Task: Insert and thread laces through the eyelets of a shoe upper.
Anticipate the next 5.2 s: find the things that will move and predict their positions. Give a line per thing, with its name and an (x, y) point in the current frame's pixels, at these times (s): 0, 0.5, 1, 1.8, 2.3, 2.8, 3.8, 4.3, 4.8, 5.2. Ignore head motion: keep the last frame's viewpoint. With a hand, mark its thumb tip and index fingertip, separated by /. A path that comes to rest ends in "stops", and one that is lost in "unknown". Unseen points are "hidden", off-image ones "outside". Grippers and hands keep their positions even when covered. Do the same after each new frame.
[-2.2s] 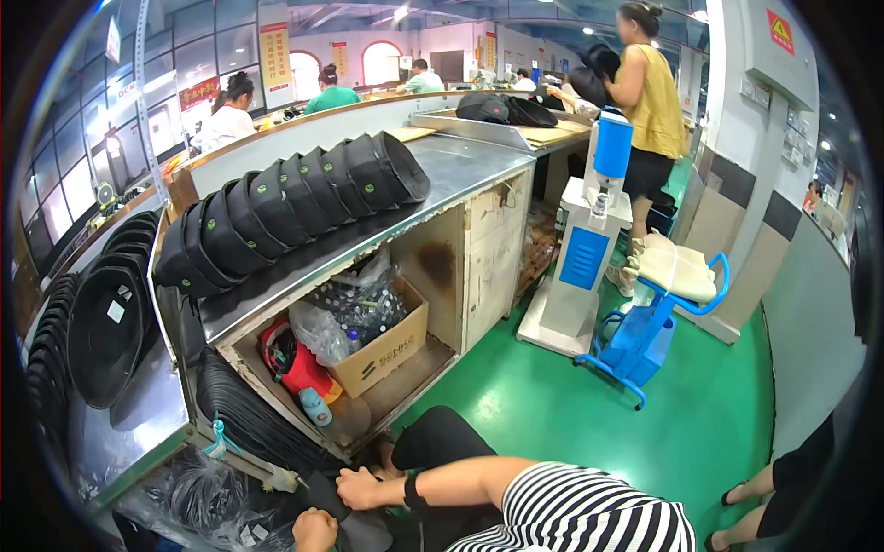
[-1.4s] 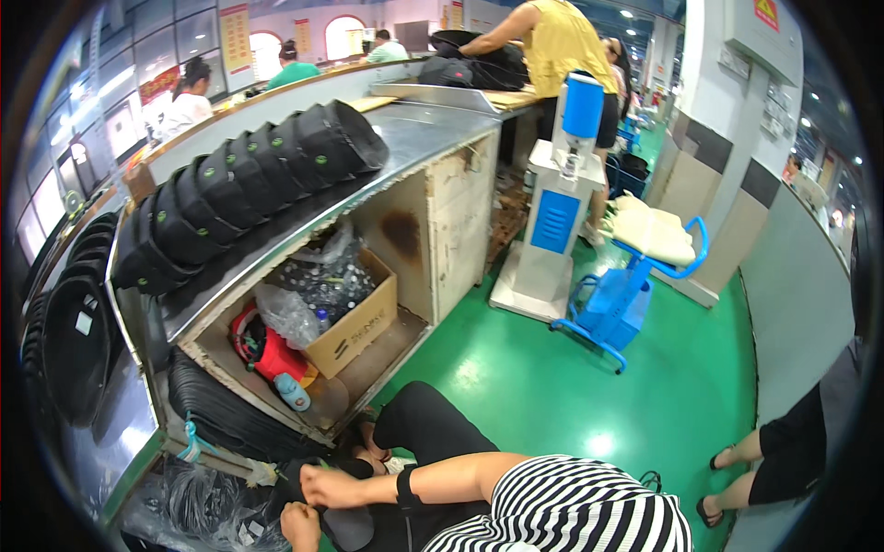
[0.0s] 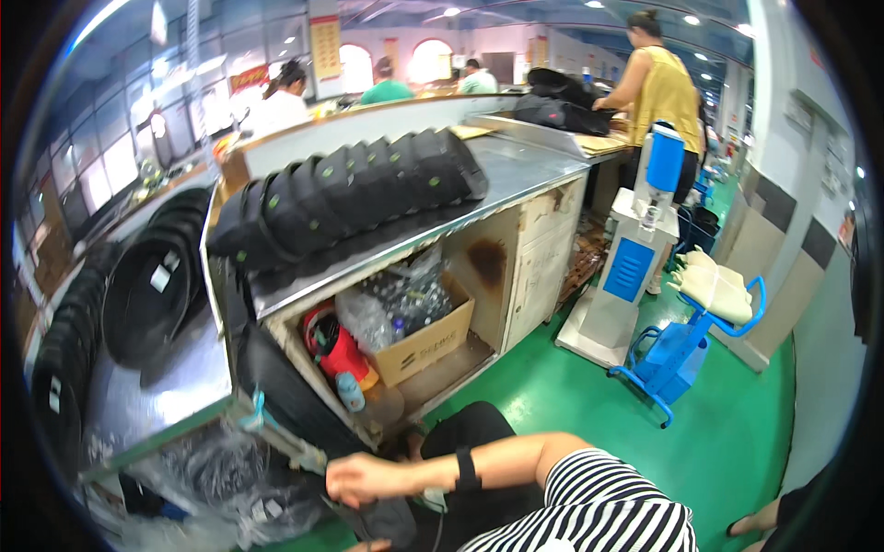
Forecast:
grey shoe upper with green accents: (380, 515) (373, 491) (358, 492) (367, 494) (376, 496) (381, 501) (384, 498) (393, 499) stops
grey shoelace: hidden hidden (375, 462) (372, 519) (377, 500) (377, 497) (354, 494) (371, 493) stops
left hand: outside/(387, 546) (435, 547)/(418, 523) (324, 523)/(322, 512) outside (358, 508)/(354, 514) (362, 509)/(351, 510) (341, 489)/(345, 481) outside (352, 507)/(347, 507) (348, 502)/(342, 505)

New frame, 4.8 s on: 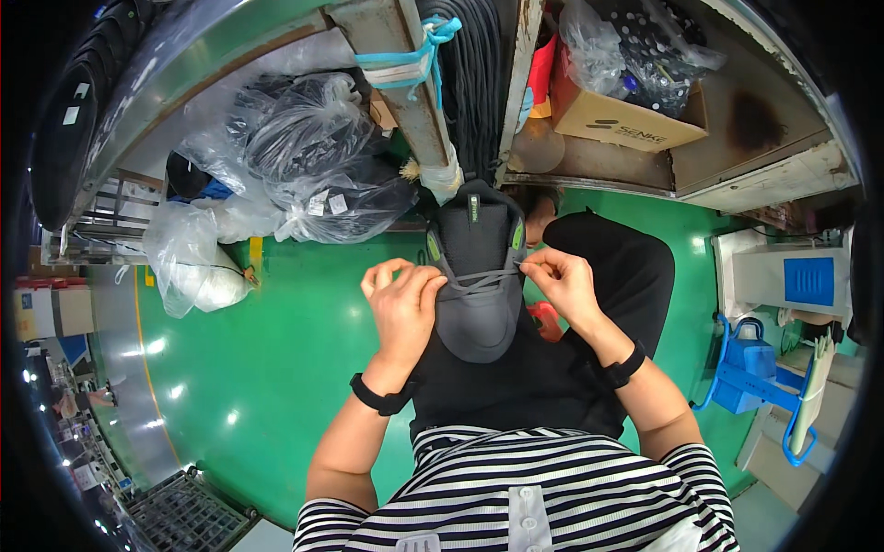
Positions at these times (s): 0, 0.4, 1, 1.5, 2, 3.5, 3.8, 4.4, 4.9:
grey shoelace: (479, 282) (480, 282) (482, 280) (468, 282) (506, 283) (488, 276) (489, 273) (484, 274) (483, 253)
left hand: (444, 280)/(439, 276) (445, 269)/(433, 271) (440, 274)/(445, 250) (472, 245)/(462, 236) (474, 258)/(464, 221) (482, 211)/(478, 212) (486, 232)/(480, 222) (473, 255)/(466, 244) (415, 237)/(411, 240)
right hand: (524, 267)/(529, 264) (527, 261)/(534, 264) (519, 263)/(513, 247) (478, 331)/(484, 329) (479, 349)/(483, 342) (506, 238)/(509, 233) (492, 246)/(493, 241) (491, 240)/(486, 222) (577, 196)/(573, 180)

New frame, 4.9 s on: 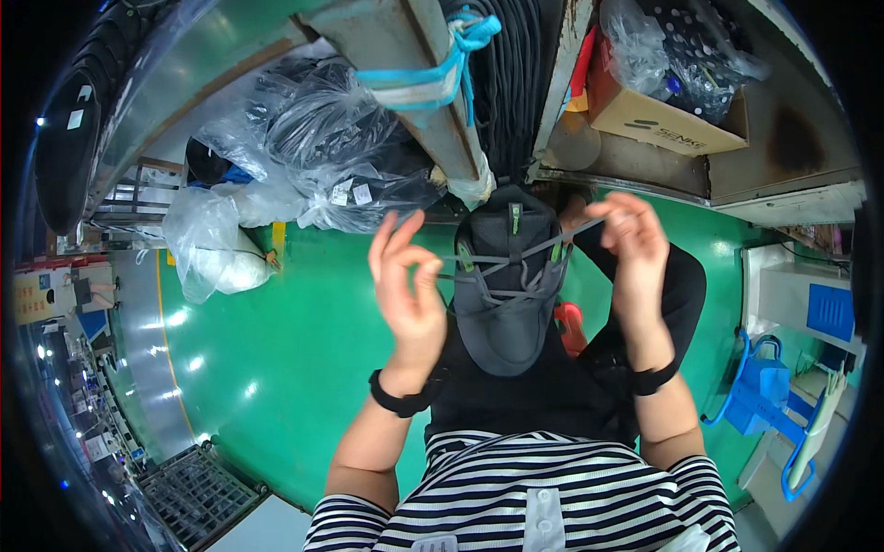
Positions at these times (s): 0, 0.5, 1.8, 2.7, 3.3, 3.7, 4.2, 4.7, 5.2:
left hand: (436, 253)/(432, 256) (221, 262)/(221, 262) (339, 291)/(336, 286) (430, 288)/(434, 246) (441, 278)/(440, 272) (457, 273)/(453, 270) (466, 267)/(480, 247) (483, 271)/(479, 263) (504, 250)/(500, 249)
right hand: (613, 215)/(610, 196) (763, 241)/(758, 241) (748, 279)/(742, 269) (552, 258)/(560, 258) (556, 261)/(565, 259) (556, 264)/(561, 259) (562, 264)/(553, 241) (567, 276)/(567, 245) (534, 263)/(540, 258)

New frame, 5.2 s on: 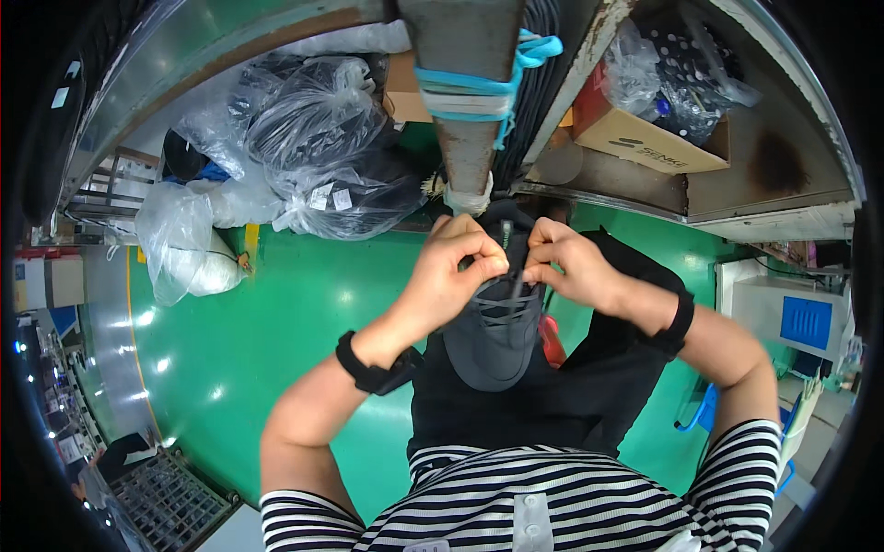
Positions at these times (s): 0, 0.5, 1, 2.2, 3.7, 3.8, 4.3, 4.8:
grey shoe upper with green accents: (495, 301) (516, 311) (516, 306) (482, 309) (485, 338) (496, 325) (556, 455) hidden
grey shoelace: (504, 301) (528, 301) (534, 288) (489, 291) (481, 285) (500, 274) (601, 383) hidden
left hand: (502, 265)/(497, 263) (512, 264)/(513, 257) (498, 289)/(499, 286) (443, 267)/(441, 266) (472, 257)/(476, 243) (441, 239)/(463, 230) (544, 435)/(571, 350) unknown
right hand: (529, 278)/(535, 273) (572, 225)/(560, 234) (613, 262)/(604, 266) (537, 261)/(542, 243) (498, 254)/(501, 247) (558, 226)/(564, 224) (631, 315)/(581, 245) (741, 255)/(731, 231)

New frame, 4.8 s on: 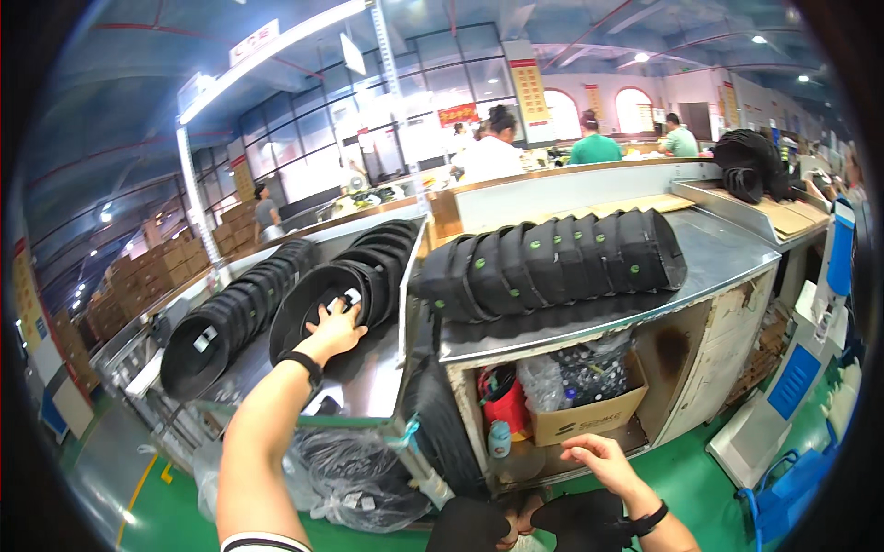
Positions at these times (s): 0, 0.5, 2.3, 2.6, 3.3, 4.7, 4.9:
grey shoe upper with green accents: (316, 315) (356, 290) (463, 537) stops
left hand: (367, 334)/(358, 305) (395, 319)/(384, 288) (310, 486)/(329, 495) outside outside (441, 551)/(442, 542) outside/(443, 544)
right hand: (574, 450)/(565, 444) (661, 273)/(666, 264) outside (624, 487)/(618, 489) (566, 507)/(559, 505) (479, 540)/(473, 530) outside/(481, 542)

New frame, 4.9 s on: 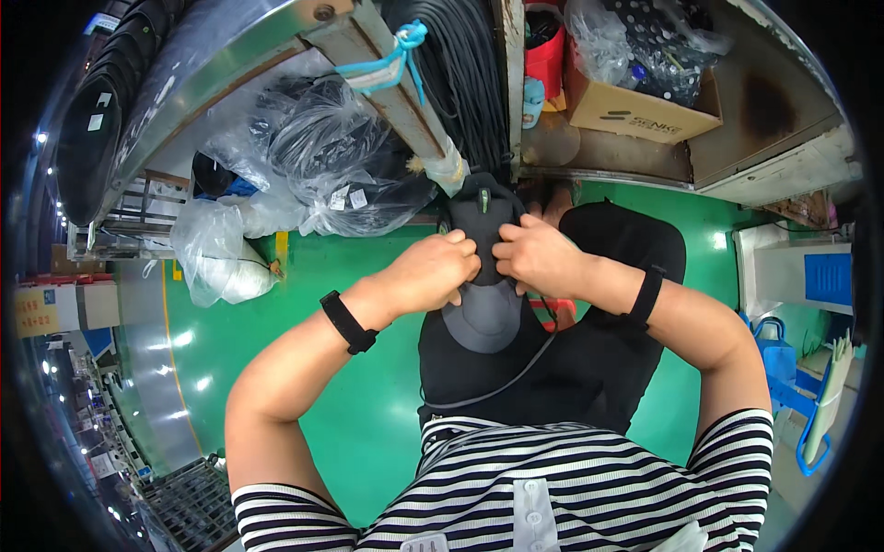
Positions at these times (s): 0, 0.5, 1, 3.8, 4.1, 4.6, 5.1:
grey shoelace: (514, 381) (511, 377) (523, 371) (504, 271) (460, 284) (475, 279) (488, 275)
left hand: (455, 292)/(462, 275) (467, 267)/(460, 255) (476, 249)/(471, 248) (340, 282)/(344, 271) (238, 367)/(240, 363) (403, 289)/(400, 283) (454, 274)/(445, 277)
right hand: (522, 290)/(515, 272) (513, 263)/(517, 245) (518, 254)/(524, 247) unknown

